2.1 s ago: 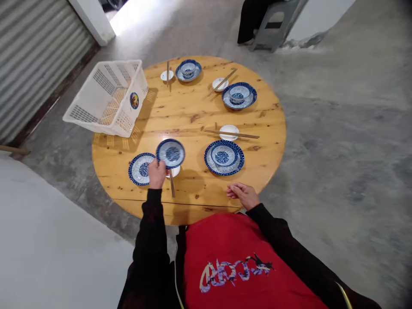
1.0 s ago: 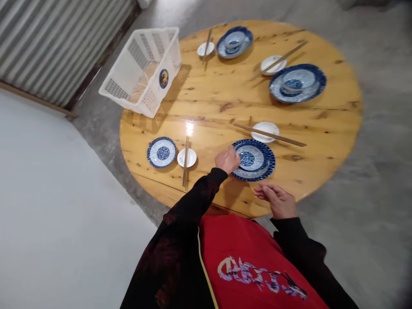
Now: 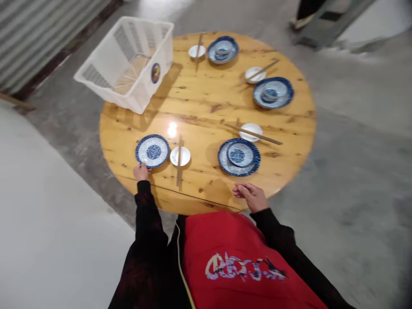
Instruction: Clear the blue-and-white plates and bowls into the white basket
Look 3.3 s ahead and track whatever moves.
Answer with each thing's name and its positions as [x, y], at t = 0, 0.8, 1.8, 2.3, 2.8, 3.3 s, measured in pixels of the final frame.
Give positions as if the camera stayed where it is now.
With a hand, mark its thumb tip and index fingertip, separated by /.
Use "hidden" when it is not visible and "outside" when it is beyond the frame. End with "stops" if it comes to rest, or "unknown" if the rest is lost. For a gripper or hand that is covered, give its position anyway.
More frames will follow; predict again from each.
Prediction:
blue-and-white bowl: [239, 154] [244, 152] [306, 179] [301, 180] stops
blue-and-white bowl: hidden [241, 158] [302, 182] [298, 183] stops
blue-and-white plate: [153, 151] [151, 150] [205, 153] [239, 154] stops
right hand: [237, 186]/[237, 186] [242, 157]/[245, 156] [302, 188]/[303, 187] [298, 187]/[297, 186] [297, 187]/[295, 188] [294, 189]/[293, 191]

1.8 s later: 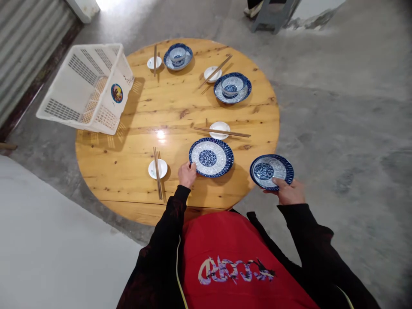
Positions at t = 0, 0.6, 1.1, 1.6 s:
blue-and-white plate: [178, 163] [210, 157] stops
right hand: [270, 178]/[272, 177] [266, 179]/[267, 177] [267, 178]/[267, 178] [263, 182]/[265, 183]

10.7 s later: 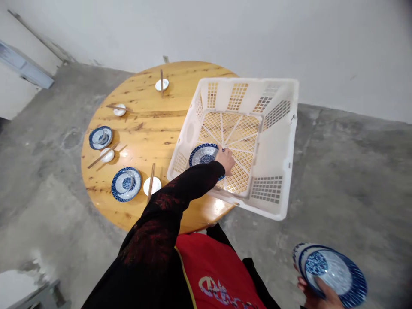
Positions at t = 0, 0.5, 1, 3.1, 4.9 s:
blue-and-white bowl: hidden hidden [257, 120] [212, 116] [212, 116]
left hand: [232, 173]/[230, 162] [231, 168]/[227, 155] [160, 190]/[163, 179] [100, 276]/[109, 268] [91, 142]/[92, 147]

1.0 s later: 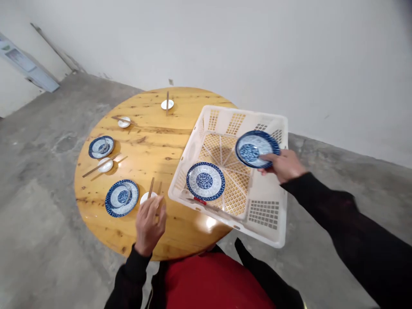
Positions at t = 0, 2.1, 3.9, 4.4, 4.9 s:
blue-and-white bowl: [257, 149] [214, 138] stops
blue-and-white bowl: [100, 146] [100, 146] [103, 148] [108, 146] [114, 197]
left hand: [162, 208]/[167, 197] [79, 308]/[91, 298] [91, 150]/[91, 155] [96, 147]/[97, 148] [106, 190]/[104, 194]
right hand: [270, 153]/[261, 162] [152, 255]/[163, 239] [113, 211]/[122, 212] [103, 212]/[113, 215] [100, 203]/[116, 203]

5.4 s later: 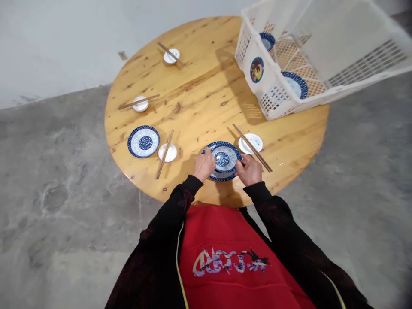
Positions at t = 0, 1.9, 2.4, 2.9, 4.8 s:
blue-and-white bowl: [223, 158] [220, 158] [250, 171] [270, 187] [306, 188]
blue-and-white bowl: hidden hidden [247, 176] [263, 191] [271, 189]
blue-and-white plate: [144, 142] hidden [146, 132] [215, 157] [214, 159]
right hand: [237, 161]/[235, 157] [224, 163]/[228, 164] [252, 177]/[253, 178] [267, 194]/[268, 195] [283, 191]/[279, 196]

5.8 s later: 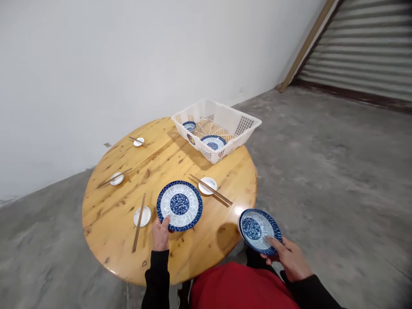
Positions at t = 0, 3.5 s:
blue-and-white plate: [180, 205] [214, 147]
left hand: [169, 215]/[169, 216] [205, 144]/[202, 144]

